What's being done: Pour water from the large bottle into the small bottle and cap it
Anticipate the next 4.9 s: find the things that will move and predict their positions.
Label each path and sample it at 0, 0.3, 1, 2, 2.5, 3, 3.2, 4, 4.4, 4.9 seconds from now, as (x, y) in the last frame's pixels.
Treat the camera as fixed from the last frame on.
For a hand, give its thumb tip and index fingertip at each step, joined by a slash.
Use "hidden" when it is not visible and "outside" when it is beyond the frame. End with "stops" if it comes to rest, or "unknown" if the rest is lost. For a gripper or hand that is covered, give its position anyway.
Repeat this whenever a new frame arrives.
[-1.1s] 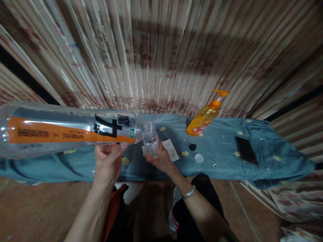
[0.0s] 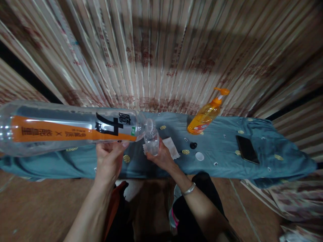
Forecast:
large clear bottle with orange and silver label: (71, 128) (71, 128) (73, 130) (78, 127) (73, 128) (73, 127) stops
left hand: (134, 139)/(121, 139) (133, 139)/(122, 134) (136, 141)/(119, 141) (135, 140)/(123, 127) (132, 140)/(120, 127) (132, 139)/(120, 129) (132, 139)/(121, 133) (134, 139)/(118, 118) (133, 139)/(117, 118) (132, 139)/(119, 121)

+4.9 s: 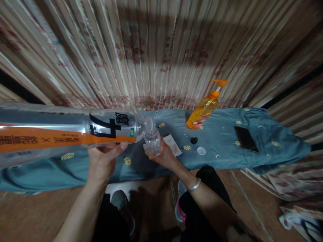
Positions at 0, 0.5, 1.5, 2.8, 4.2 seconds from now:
left hand: (132, 141)/(116, 123) (131, 141)/(117, 135) (133, 140)/(115, 121) (132, 140)/(119, 127) (134, 139)/(114, 117)

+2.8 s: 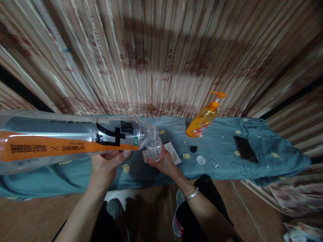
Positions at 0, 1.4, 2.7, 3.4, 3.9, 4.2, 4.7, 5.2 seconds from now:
large clear bottle with orange and silver label: (69, 141) (72, 136) (73, 135) stops
left hand: (133, 148)/(121, 135) (135, 147)/(116, 124) (135, 146)/(114, 121) (135, 148)/(114, 121) (135, 147)/(115, 122) (136, 147)/(114, 121) (135, 147)/(118, 125) (133, 147)/(120, 133)

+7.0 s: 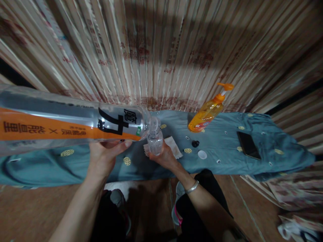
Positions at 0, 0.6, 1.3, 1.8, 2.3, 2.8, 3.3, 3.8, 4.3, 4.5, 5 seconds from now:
left hand: (134, 139)/(124, 132) (137, 139)/(122, 128) (135, 139)/(122, 129) (135, 139)/(120, 131) (135, 139)/(120, 129) (136, 139)/(118, 117) (135, 140)/(118, 121) (136, 139)/(120, 121) (136, 138)/(122, 129) (136, 139)/(120, 127) (136, 140)/(121, 132)

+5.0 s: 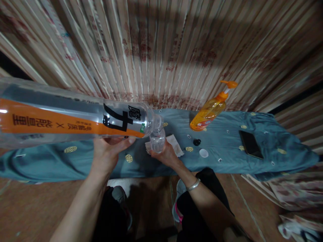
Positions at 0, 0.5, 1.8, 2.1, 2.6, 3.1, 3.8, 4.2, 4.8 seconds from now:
left hand: (139, 137)/(124, 129) (138, 135)/(122, 127) (139, 137)/(123, 126) (139, 136)/(124, 126) (138, 136)/(121, 119) (139, 136)/(119, 116) (140, 136)/(119, 113) (139, 135)/(119, 111) (139, 136)/(120, 120)

